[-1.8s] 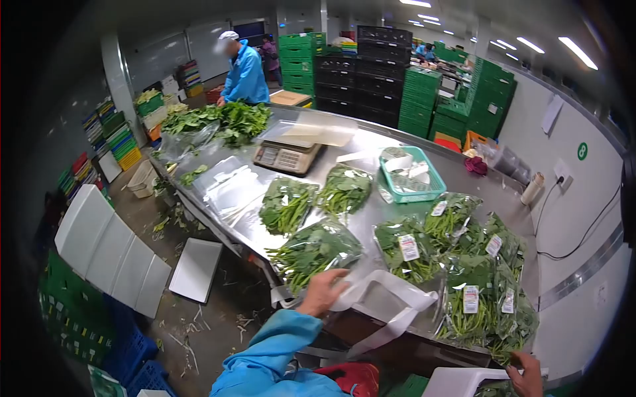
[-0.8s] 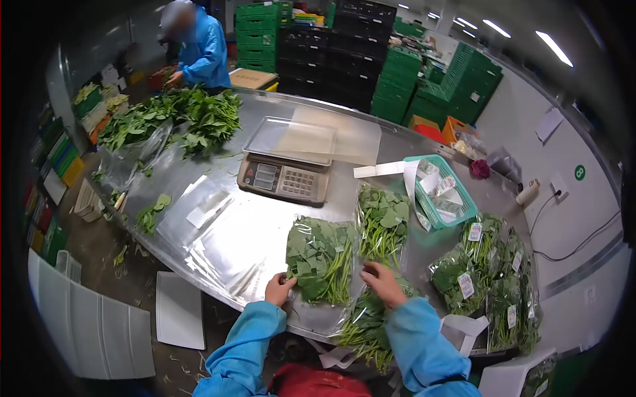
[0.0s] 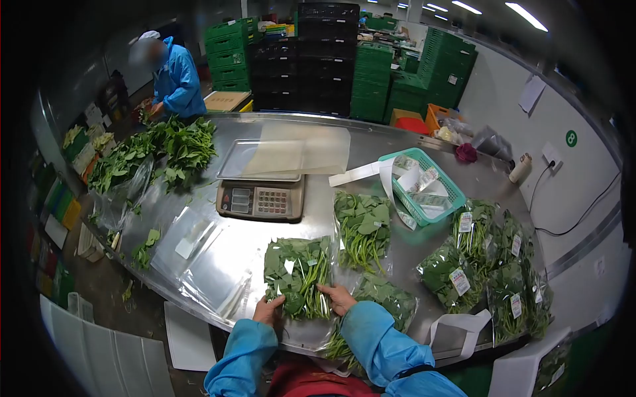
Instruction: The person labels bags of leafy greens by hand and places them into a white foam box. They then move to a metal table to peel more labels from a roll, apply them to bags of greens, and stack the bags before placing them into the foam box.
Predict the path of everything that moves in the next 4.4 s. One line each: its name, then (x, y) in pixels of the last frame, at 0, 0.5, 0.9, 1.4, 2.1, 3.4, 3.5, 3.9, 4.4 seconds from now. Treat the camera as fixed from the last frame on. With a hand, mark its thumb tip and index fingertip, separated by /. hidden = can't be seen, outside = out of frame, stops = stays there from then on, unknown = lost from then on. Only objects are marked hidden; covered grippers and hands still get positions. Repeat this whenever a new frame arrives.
clear bag of leafy greens: (297, 277) (282, 270) (282, 261) (269, 253) (275, 279) (271, 299) (267, 291) (279, 271) (292, 277)
left hand: (283, 297)/(278, 292) (271, 302)/(265, 283) (268, 290)/(265, 272) (250, 260)/(275, 259) (253, 255)/(276, 264) (260, 279)/(281, 286) (258, 272)/(281, 279) (276, 280)/(277, 265) (239, 288)/(229, 271)
right hand: (318, 285)/(319, 283) (298, 293)/(300, 288) (297, 285)/(301, 279) (257, 298)/(262, 279) (317, 242)/(326, 234) (275, 280)/(291, 260) (267, 280)/(291, 259) (307, 264)/(303, 263) (315, 270)/(312, 269)

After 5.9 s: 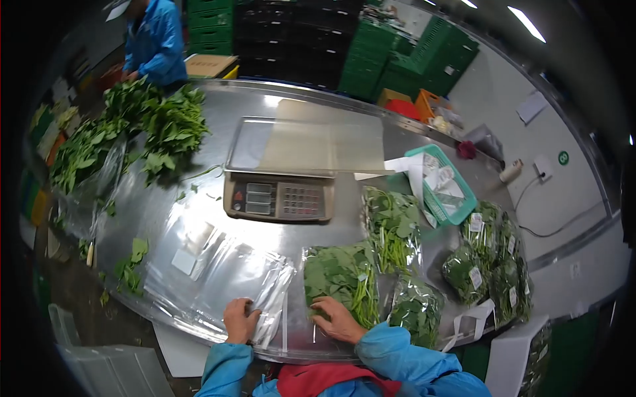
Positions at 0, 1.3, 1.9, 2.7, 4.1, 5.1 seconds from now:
clear bag of leafy greens: (341, 286) (351, 286) (379, 239) (397, 221) (416, 230) (416, 230)
long white label backing strip: (478, 314) (478, 314) (478, 314) (478, 314) outside outside
left hand: (258, 314)/(250, 304) (336, 297)/(327, 277) (363, 236)/(368, 237) (365, 218)/(369, 216) (440, 282)/(439, 279) (466, 375)/(464, 374)
right hand: (317, 318)/(317, 305) (372, 307)/(379, 293) (401, 247)/(402, 245) (431, 218)/(429, 221) outside outside

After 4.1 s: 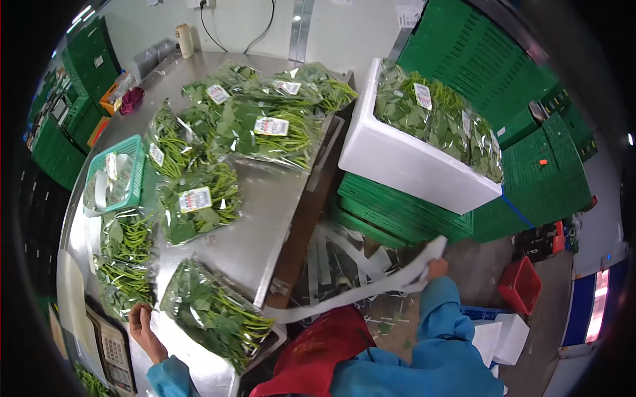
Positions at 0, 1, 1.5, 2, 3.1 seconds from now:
long white label backing strip: (388, 284) (397, 269) (372, 227) (348, 246) hidden
left hand: (142, 309)/(142, 304) (330, 277)/(327, 277) (358, 250)/(353, 248) (251, 247)/(241, 242) (327, 118)/(315, 116)
right hand: (430, 260)/(431, 258) (397, 263)/(397, 263) (387, 223)/(384, 207) (375, 233)/(369, 230) (519, 135)/(513, 129)

